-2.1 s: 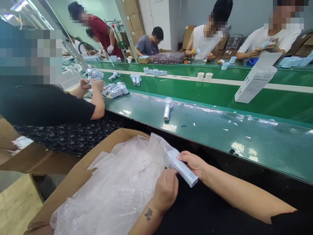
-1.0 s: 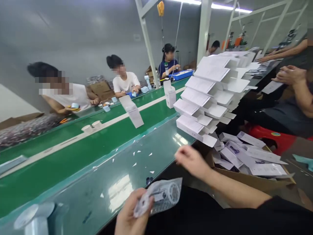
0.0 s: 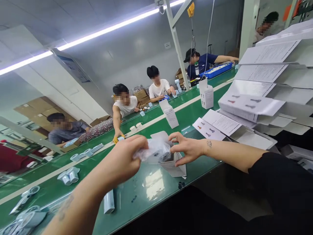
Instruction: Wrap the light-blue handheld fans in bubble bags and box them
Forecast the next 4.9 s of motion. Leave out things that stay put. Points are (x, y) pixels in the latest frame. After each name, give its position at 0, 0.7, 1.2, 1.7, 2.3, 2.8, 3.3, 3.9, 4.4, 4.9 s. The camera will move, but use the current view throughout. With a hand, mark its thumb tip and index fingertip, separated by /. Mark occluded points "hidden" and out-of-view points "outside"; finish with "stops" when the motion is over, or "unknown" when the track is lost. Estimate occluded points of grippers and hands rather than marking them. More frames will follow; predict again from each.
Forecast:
light-blue handheld fan: (156, 154) (170, 153) hidden hidden hidden hidden hidden hidden hidden hidden
bubble bag: (154, 153) (171, 153) (136, 126) hidden hidden hidden hidden hidden hidden hidden
white fan box: (174, 163) (173, 161) (144, 130) (155, 123) stops
light-blue handheld fan: (109, 200) (109, 200) (109, 200) (109, 200) (128, 192) (153, 189) (159, 183) (156, 214) (170, 228) (177, 224)
bubble bag: hidden hidden hidden outside (99, 220) (126, 189) (111, 234) (129, 224) (138, 214) (141, 211)
left hand: (141, 156)/(147, 155) (167, 171)/(165, 162) unknown
right hand: (179, 168)/(174, 157) (177, 163)/(172, 141) (138, 135)/(138, 122) (106, 182)/(113, 169) (118, 191)/(112, 193) (144, 189)/(145, 182) (154, 176)/(152, 179) (147, 226)/(146, 205) outside/(157, 219) outside/(161, 213)

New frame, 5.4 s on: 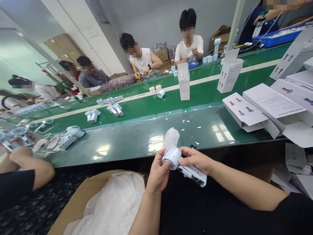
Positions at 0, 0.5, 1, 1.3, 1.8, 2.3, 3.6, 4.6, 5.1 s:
light-blue handheld fan: (184, 166) (190, 163) (185, 157) (187, 161) (188, 157) (184, 156) (160, 157) (176, 184) (143, 156)
bubble bag: (171, 140) (168, 142) (160, 136) (169, 137) (168, 132) (170, 133) (160, 157) (176, 184) (141, 157)
white fan box: (243, 112) (243, 112) (243, 112) (243, 112) (243, 112) (243, 112) (243, 112) (243, 112) (211, 116)
left hand: (168, 161)/(166, 150) (169, 158)/(167, 163) (163, 152)/(163, 152) (174, 148)/(170, 143) (173, 156)/(177, 159) (173, 159)/(174, 160) (148, 124)/(137, 108) unknown
right hand: (180, 160)/(177, 154) (185, 160)/(183, 155) (177, 154)/(178, 148) (179, 159)/(181, 152) (179, 155)/(182, 148) (179, 147)/(185, 146) (161, 102)/(163, 104) (183, 190)/(177, 175) (224, 129)/(217, 127)

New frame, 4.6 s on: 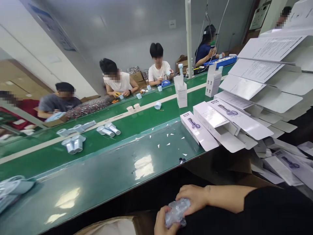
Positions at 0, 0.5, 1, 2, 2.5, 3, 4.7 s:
light-blue handheld fan: (176, 213) (129, 192) (117, 133) (140, 142) hidden hidden hidden
bubble bag: (176, 213) (127, 193) (117, 133) (140, 142) (136, 117) hidden hidden
white fan box: (197, 129) (190, 125) (143, 152) (145, 156) (136, 125) (143, 107) (153, 110)
light-blue handheld fan: (113, 129) (113, 129) (113, 129) (113, 129) (113, 129) (121, 120) (115, 169)
light-blue handheld fan: (105, 131) (105, 131) (105, 131) (105, 131) (105, 131) (114, 125) (118, 166)
pair of light-blue handheld fans: (74, 144) (74, 144) (74, 144) (74, 144) (74, 144) (74, 144) (91, 175)
right hand: (185, 218)/(175, 200) (204, 135)/(198, 135) (141, 124)/(134, 116) (141, 157)/(140, 138) (140, 127)/(134, 115) (144, 108)/(142, 100) (136, 202)/(136, 203)

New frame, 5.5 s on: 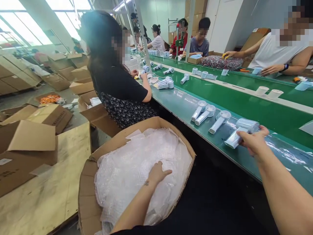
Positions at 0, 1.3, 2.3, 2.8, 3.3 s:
light-blue handheld fan: (241, 133) (206, 182) (224, 184) (225, 184) (235, 191)
bubble bag: (164, 163) (188, 153) (210, 154) (207, 157) (224, 165)
left hand: (167, 169)/(162, 165) (186, 159)/(185, 160) (199, 165)/(200, 166) (214, 181)/(217, 184) (215, 178)/(214, 178)
right hand: (234, 130)/(250, 123) (200, 177)/(196, 168) (218, 171)/(218, 168) (220, 173)/(216, 171) (231, 184)/(236, 187)

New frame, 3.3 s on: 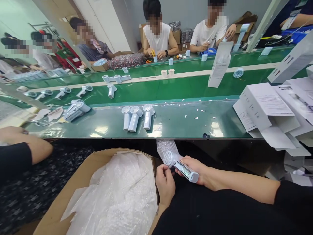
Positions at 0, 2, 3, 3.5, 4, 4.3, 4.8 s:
light-blue handheld fan: (180, 166) (146, 82) hidden hidden hidden hidden hidden
light-blue handheld fan: (148, 116) (148, 116) (148, 116) (148, 116) (147, 118) (146, 133) (152, 185)
bubble bag: (168, 151) (144, 80) (198, 69) hidden hidden hidden hidden
white fan box: (253, 110) (194, 100) (190, 85) (229, 68) stops
bubble bag: hidden hidden hidden hidden (115, 204) (113, 205) (123, 167)
left hand: (168, 169)/(168, 169) (136, 74)/(136, 71) (118, 111)/(117, 114) unknown
right hand: (179, 162)/(181, 160) (239, 103)/(225, 100) (199, 81)/(203, 61) unknown

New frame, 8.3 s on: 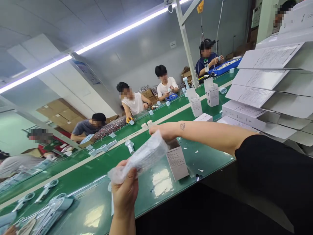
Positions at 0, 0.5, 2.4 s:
light-blue handheld fan: (141, 159) (142, 165) hidden
bubble bag: (140, 159) (141, 165) (155, 116)
white fan box: (177, 161) (164, 157) (157, 121)
left hand: (133, 167)/(128, 162) (135, 172)/(128, 166) (143, 142)/(141, 143)
right hand: (159, 139)/(156, 140) (167, 170)/(162, 147) (158, 123)/(157, 113)

